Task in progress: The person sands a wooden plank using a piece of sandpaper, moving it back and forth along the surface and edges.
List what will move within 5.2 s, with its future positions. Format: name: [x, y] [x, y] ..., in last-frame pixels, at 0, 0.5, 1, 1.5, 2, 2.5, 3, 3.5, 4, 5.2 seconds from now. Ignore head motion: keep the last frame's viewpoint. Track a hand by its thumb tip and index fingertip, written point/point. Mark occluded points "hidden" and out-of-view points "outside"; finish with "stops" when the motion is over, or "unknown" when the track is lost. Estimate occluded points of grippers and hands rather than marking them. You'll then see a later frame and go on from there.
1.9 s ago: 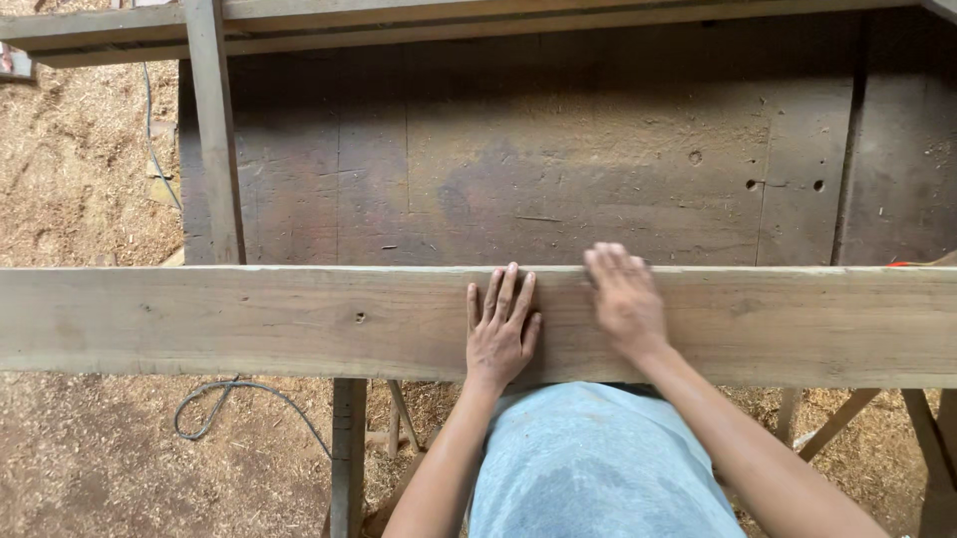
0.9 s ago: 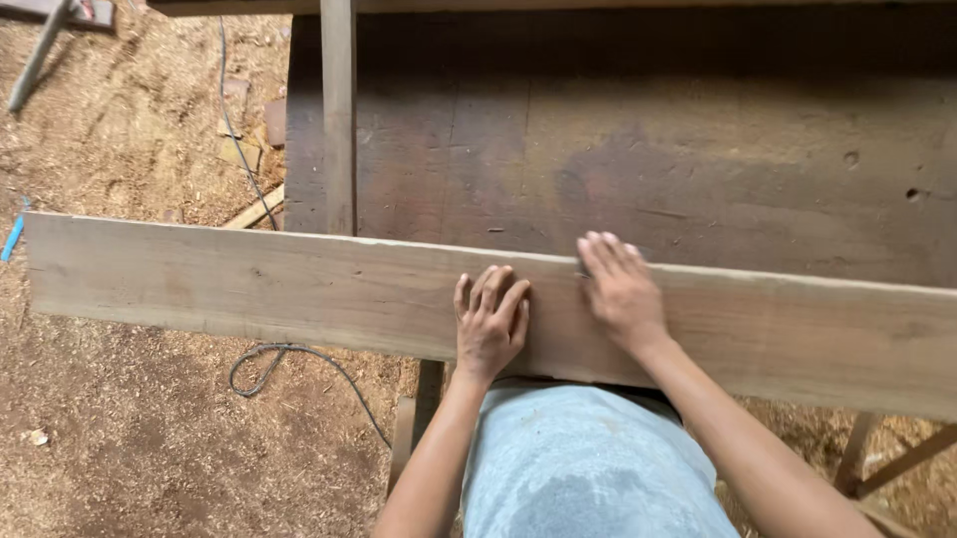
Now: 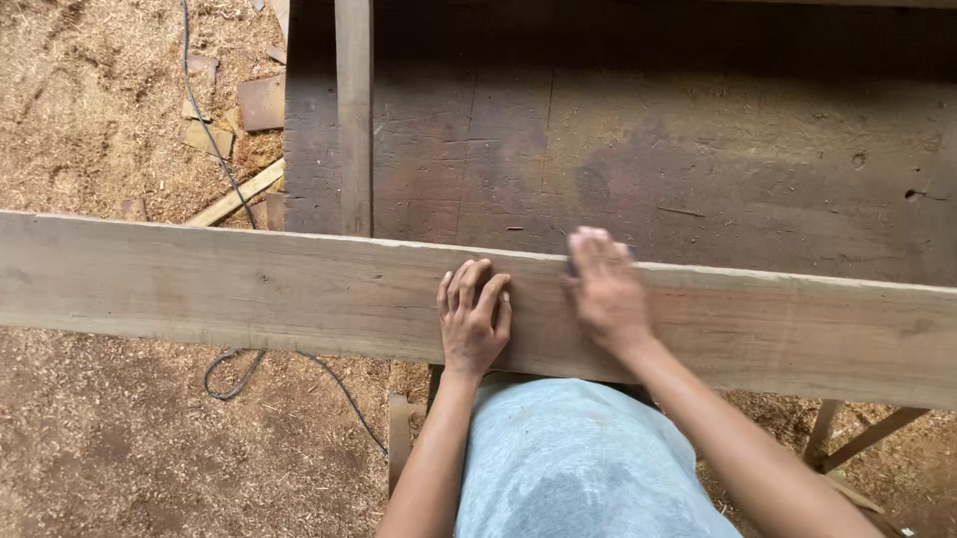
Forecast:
dark square piece of sandpaper: [583, 262] [579, 263] [474, 254] [402, 235] [393, 237] [487, 257] [526, 277] [534, 275] [513, 332] [561, 305]
left hand: [505, 294]/[504, 275] [503, 290]/[503, 271] [433, 277]/[417, 258] [393, 272]/[371, 251] [382, 268]/[358, 248] [385, 270]/[364, 251] [415, 280]/[398, 260] [423, 278]/[406, 260] [484, 307]/[477, 287] [485, 318]/[480, 298]
right hand: [566, 272]/[579, 235] [555, 287]/[563, 239] [460, 276]/[453, 234] [411, 260]/[388, 223] [394, 255]/[356, 225] [482, 287]/[455, 257] [510, 298]/[493, 264] [520, 307]/[504, 284] [511, 333]/[491, 314] [558, 335]/[549, 310]

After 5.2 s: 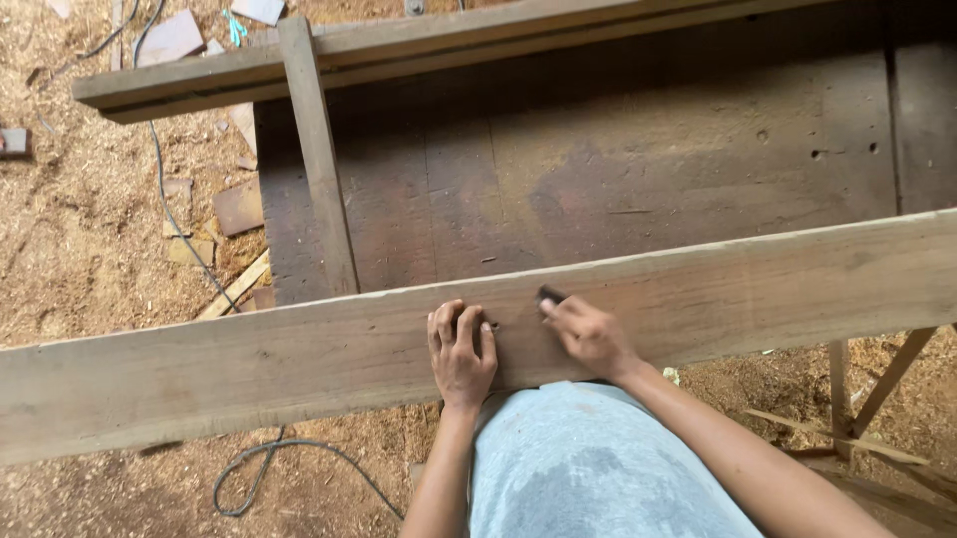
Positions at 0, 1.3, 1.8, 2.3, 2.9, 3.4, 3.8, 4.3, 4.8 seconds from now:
dark square piece of sandpaper: [550, 297] [676, 259] [651, 302] [533, 319] [504, 339] [542, 303] [518, 308] [488, 376] [519, 341]
left hand: [484, 326]/[475, 308] [532, 309]/[523, 274] [467, 325]/[459, 300] [454, 334]/[448, 315] [433, 334]/[435, 321] stops
right hand: [554, 326]/[541, 305] [646, 292]/[644, 279] [634, 313]/[636, 312] [552, 343]/[536, 341] [509, 363]/[493, 358] [534, 337]/[525, 330] [517, 344]/[508, 339] [513, 378]/[499, 380] [538, 360]/[520, 361]

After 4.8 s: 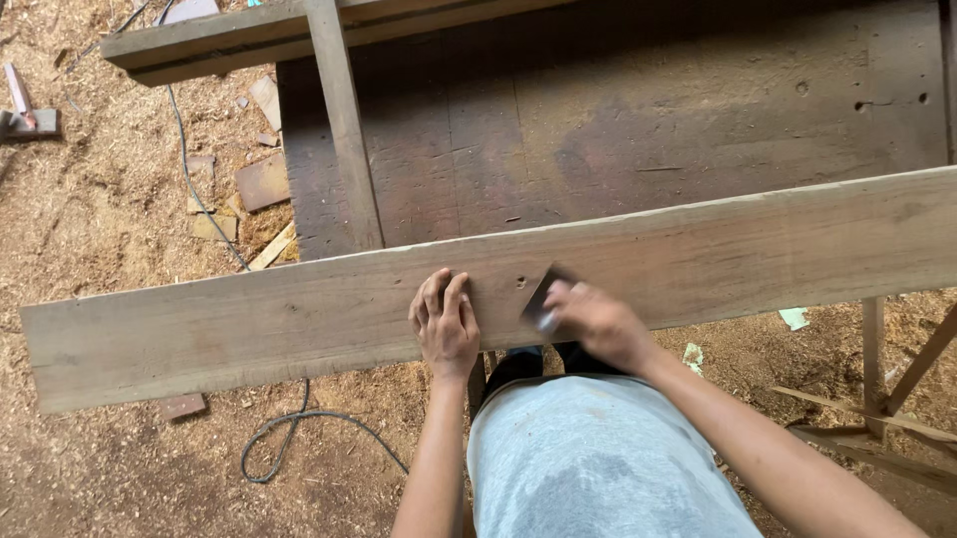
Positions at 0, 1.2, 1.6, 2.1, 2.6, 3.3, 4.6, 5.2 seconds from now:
dark square piece of sandpaper: [549, 297] [570, 288] [581, 285] [631, 275] [617, 316] [776, 236] [756, 282] [729, 296]
left hand: [464, 297]/[463, 276] [460, 295]/[459, 275] [461, 293]/[459, 274] [560, 305]/[561, 270] [569, 306]/[566, 264] [649, 292]/[648, 250] [680, 297]/[692, 253] [677, 295]/[689, 255]
right hand: [568, 316]/[550, 317] [570, 319]/[559, 313] [576, 317]/[567, 308] [627, 301]/[612, 296] [639, 322]/[622, 326] [748, 253]/[738, 262] [752, 299]/[741, 281] [737, 299]/[729, 290]

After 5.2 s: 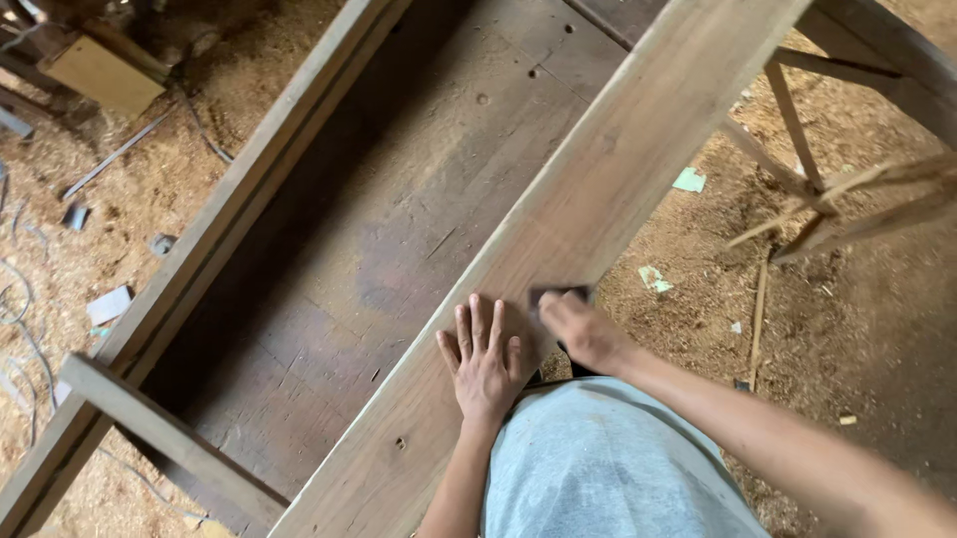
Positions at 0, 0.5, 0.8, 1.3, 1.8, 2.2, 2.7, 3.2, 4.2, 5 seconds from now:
dark square piece of sandpaper: [556, 302] [556, 309] [576, 255] [551, 243] [562, 195] [567, 201] [572, 209] [580, 209] [618, 167] [598, 244]
left hand: [514, 340]/[497, 302] [515, 339]/[497, 302] [528, 323]/[510, 286] [531, 302]/[501, 274] [563, 267]/[537, 233] [563, 258]/[540, 224] [563, 255]/[540, 221] [562, 256]/[538, 223] [547, 260]/[533, 229] [551, 282]/[541, 246]
right hand: [562, 301]/[554, 296] [570, 305]/[557, 298] [563, 270]/[557, 270] [550, 250]/[549, 258] [569, 207]/[572, 209] [567, 199]/[579, 202] [569, 209]/[579, 207] [579, 225]/[585, 226] [608, 204]/[609, 210] [600, 265]/[598, 267]

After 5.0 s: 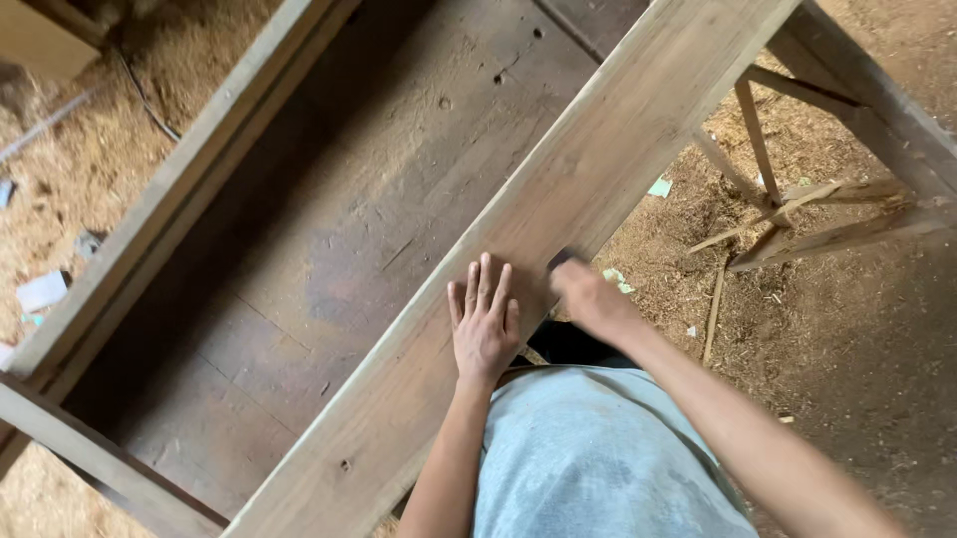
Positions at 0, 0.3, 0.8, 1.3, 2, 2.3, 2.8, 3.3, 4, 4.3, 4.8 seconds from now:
dark square piece of sandpaper: [564, 263] [554, 281] [603, 238] [615, 209] [592, 147] [640, 80] [647, 100] [645, 177] [682, 144] [701, 130] [686, 162]
left hand: [513, 301]/[505, 264] [519, 305]/[508, 264] [560, 253]/[541, 216] [573, 234]/[559, 201] [575, 226]/[561, 193] [573, 226]/[558, 195] [572, 233]/[555, 201] [613, 214]/[600, 175] [612, 215]/[600, 177] [609, 218]/[598, 179] [600, 230]/[591, 191]
right hand: [564, 285]/[562, 286] [552, 286]/[554, 285] [607, 241]/[609, 244] [620, 211]/[614, 217] [603, 160]/[585, 165] [628, 123]/[611, 124] [651, 123]/[628, 131] [670, 177]/[643, 176] [683, 171]/[671, 165] [683, 165]/[675, 153] [665, 182]/[657, 176]

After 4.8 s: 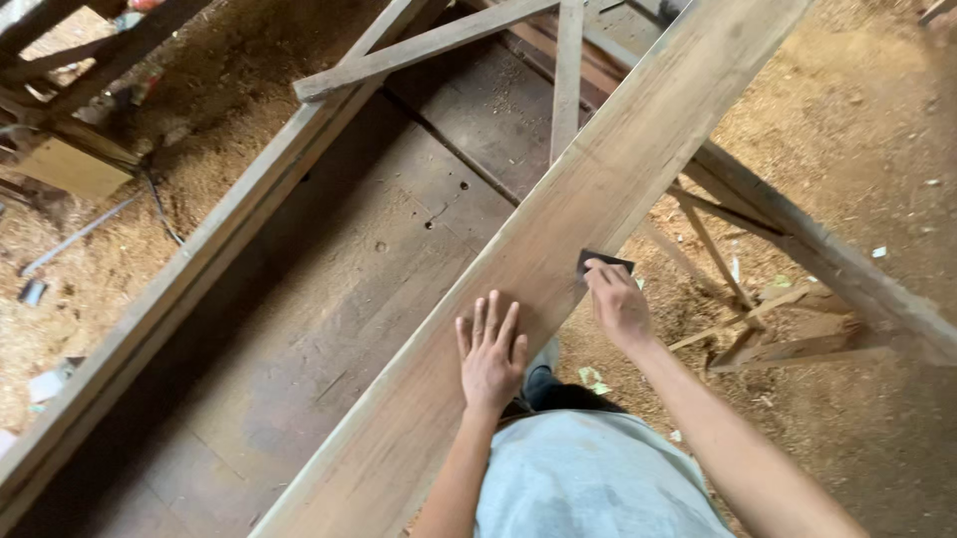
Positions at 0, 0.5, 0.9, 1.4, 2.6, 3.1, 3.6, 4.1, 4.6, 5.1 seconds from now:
dark square piece of sandpaper: [604, 266] [555, 301] [604, 221] [602, 183] [623, 230] [612, 249] [654, 202] [714, 78] [682, 93] [651, 122]
left hand: [522, 337]/[512, 301] [521, 327]/[503, 287] [563, 263]/[540, 233] [593, 245]/[570, 215] [568, 279]/[561, 241] [570, 277]/[565, 239] [611, 239]/[592, 203] [644, 196]/[625, 164] [649, 197]/[632, 168] [648, 194]/[634, 166]
right hand: [586, 285]/[580, 279] [564, 312]/[553, 308] [611, 243]/[604, 246] [620, 194]/[603, 182] [639, 243]/[624, 236] [627, 250]/[611, 241] [661, 218]/[644, 211] [697, 105]/[687, 99] [693, 113]/[674, 107] [675, 124]/[655, 122]

